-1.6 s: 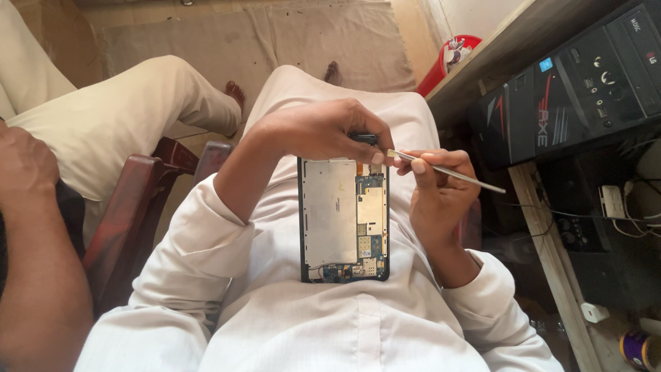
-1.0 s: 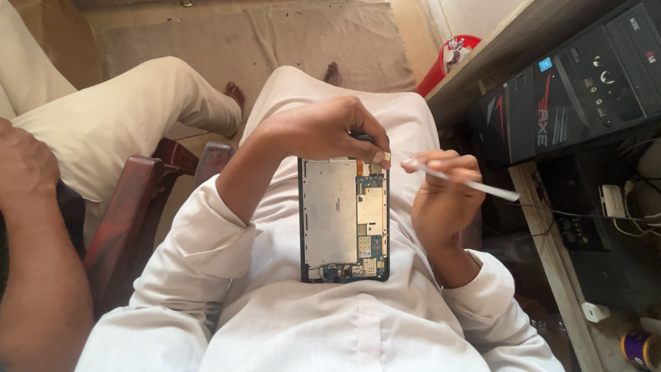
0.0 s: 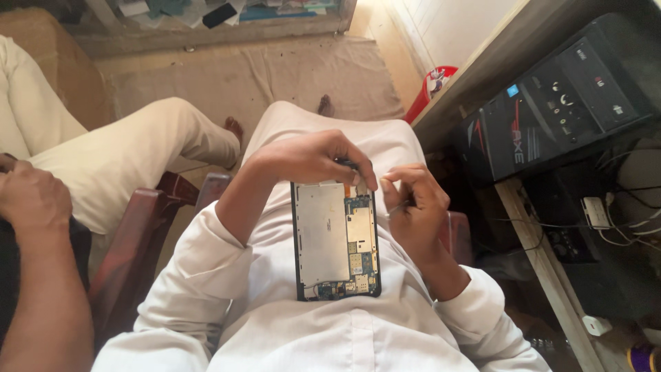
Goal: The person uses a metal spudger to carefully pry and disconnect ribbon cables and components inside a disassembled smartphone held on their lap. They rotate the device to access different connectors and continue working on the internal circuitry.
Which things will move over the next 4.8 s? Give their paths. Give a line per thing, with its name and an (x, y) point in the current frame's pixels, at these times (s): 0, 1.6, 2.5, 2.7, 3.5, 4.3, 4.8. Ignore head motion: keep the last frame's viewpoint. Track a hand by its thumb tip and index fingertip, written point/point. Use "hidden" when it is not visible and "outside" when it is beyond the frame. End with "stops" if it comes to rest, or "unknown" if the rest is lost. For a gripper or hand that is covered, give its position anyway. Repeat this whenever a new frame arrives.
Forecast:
thin metal spudger tool: (399, 205) hidden (427, 233) (416, 231) (408, 230) stops
left hand: (356, 185)/(373, 188) (351, 183)/(383, 162) (351, 182)/(382, 166) stops
right hand: (381, 178)/(389, 176) outside/(632, 148) (402, 213)/(403, 199) (393, 215)/(395, 200) (383, 214)/(386, 201) stops

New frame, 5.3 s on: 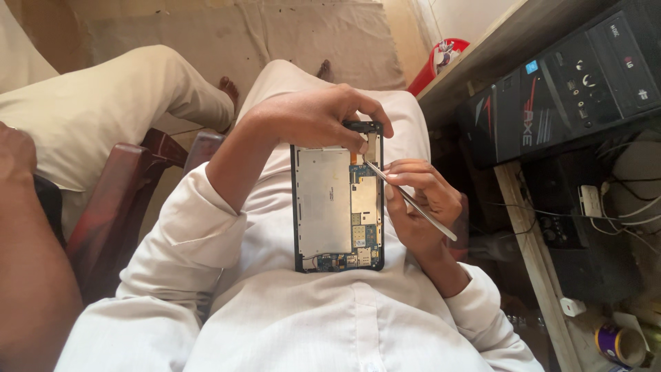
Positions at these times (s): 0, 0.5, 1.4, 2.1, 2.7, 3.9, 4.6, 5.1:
thin metal spudger tool: (410, 199) (411, 201) (411, 201) (410, 198) (416, 192) (421, 195) (431, 188) (425, 184)
left hand: (360, 153)/(387, 138) (360, 154)/(387, 141) (359, 154)/(387, 141) (357, 153)/(384, 140) (359, 153)/(386, 141) (356, 145)/(383, 134) (356, 139)/(383, 128) (354, 137)/(382, 126)
right hand: (386, 183)/(389, 176) (385, 184)/(389, 178) (387, 185)/(392, 180) (385, 179)/(391, 178) (392, 177)/(396, 176) (399, 179)/(403, 172) (419, 167)/(402, 158) (401, 163)/(398, 153)

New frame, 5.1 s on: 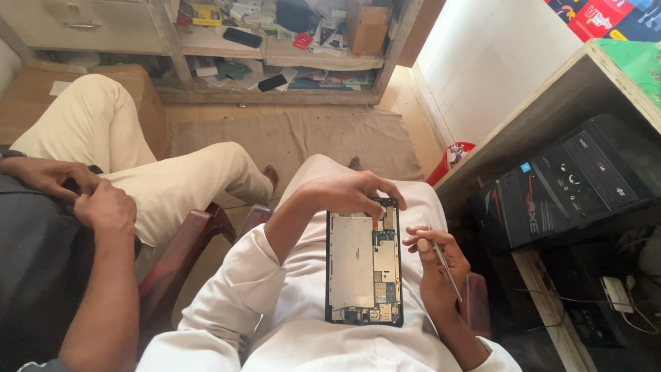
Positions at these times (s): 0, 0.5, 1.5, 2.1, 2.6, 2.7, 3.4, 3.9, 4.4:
thin metal spudger tool: (443, 262) (454, 268) (455, 241) (462, 203) (475, 222) (475, 221) (471, 203) (468, 190) (472, 197)
left hand: (379, 218)/(402, 210) (383, 219)/(401, 209) (385, 221)/(410, 219) (390, 225)/(413, 218) (392, 231)/(407, 225) (392, 232)/(405, 228) (393, 235)/(405, 227) (394, 235)/(392, 233) (392, 233)/(394, 232)
right hand: (421, 242)/(417, 233) (448, 242)/(427, 227) (437, 237)/(441, 219) (440, 211)/(459, 181) (439, 225)/(458, 208) (437, 223)/(455, 210) (428, 216)/(448, 201) (420, 217)/(433, 200) (423, 221)/(436, 202)

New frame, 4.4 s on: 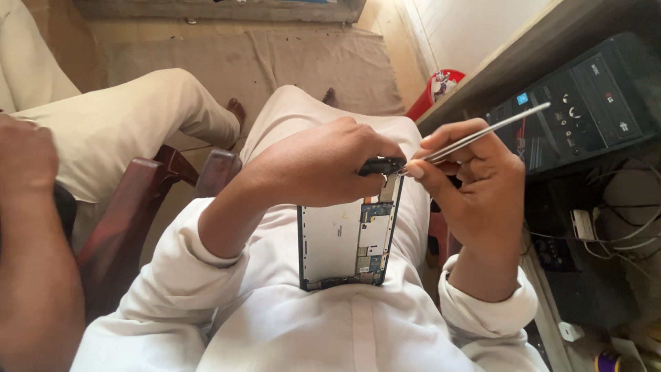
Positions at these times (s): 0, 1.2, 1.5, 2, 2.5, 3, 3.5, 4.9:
thin metal spudger tool: (473, 137) (476, 171) (476, 166) (479, 164) (475, 165) (469, 157) (474, 153) (468, 156)
left hand: (376, 181)/(378, 180) (373, 183)/(390, 174) (375, 183)/(390, 172) (375, 183)/(387, 173) (374, 183)/(386, 172) (374, 183)/(382, 176) (376, 180)/(372, 178) (371, 180)/(378, 175)
right hand: (412, 166)/(429, 144) (423, 183)/(431, 174) (423, 182)/(429, 172) (428, 178)/(432, 162) (423, 176)/(426, 163) (424, 173)/(431, 168) (428, 168)/(436, 158) (421, 166)/(430, 161)

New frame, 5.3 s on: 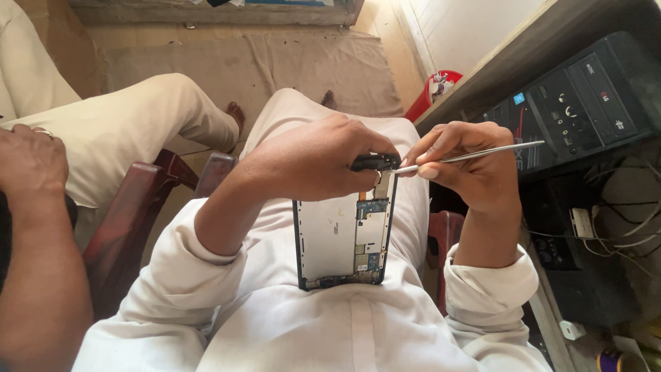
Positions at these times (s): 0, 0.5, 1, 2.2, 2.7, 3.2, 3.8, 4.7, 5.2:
thin metal spudger tool: (468, 156) (498, 125) (444, 151) (404, 189) (395, 191) (396, 189) (391, 191) (385, 195) (422, 191)
left hand: (369, 180)/(382, 172) (370, 181)/(383, 169) (368, 178)/(379, 171) (373, 193)/(379, 178) (366, 186)/(369, 177) (361, 183)/(370, 174) (365, 184)/(370, 176) (367, 190)/(367, 180) (369, 185)/(377, 173)
right hand: (423, 168)/(428, 161) (468, 132)/(442, 154) (403, 164)/(411, 165) (400, 181)/(399, 168) (397, 182)/(393, 169) (393, 178)/(390, 168) (391, 184)/(387, 168) (389, 185)/(385, 177) (398, 175)/(410, 168)

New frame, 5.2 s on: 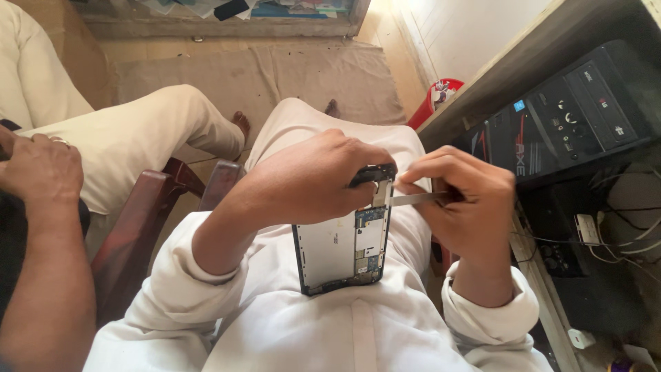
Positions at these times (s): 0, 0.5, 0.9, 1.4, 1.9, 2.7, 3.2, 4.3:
opened smartphone with exposed circuitry: (341, 230) (339, 230) (338, 231) (337, 229) (336, 224) (394, 159) (406, 118) (423, 190)
thin metal spudger tool: (421, 197) (420, 204) (391, 211) (378, 205) (407, 192) (458, 153) (504, 126) (496, 115)
left hand: (369, 192)/(378, 181) (367, 194)/(381, 182) (368, 187)/(373, 179) (361, 178)/(370, 168) (352, 170)/(366, 150) (378, 119)/(385, 91) (349, 86)/(356, 53) (405, 129)/(470, 150)
right hand: (398, 182)/(409, 174) (401, 187)/(409, 174) (395, 188)/(393, 172) (380, 181)/(381, 171) (386, 173)/(397, 164) (436, 131)/(446, 113) (484, 111)/(475, 111) (468, 120)/(451, 125)

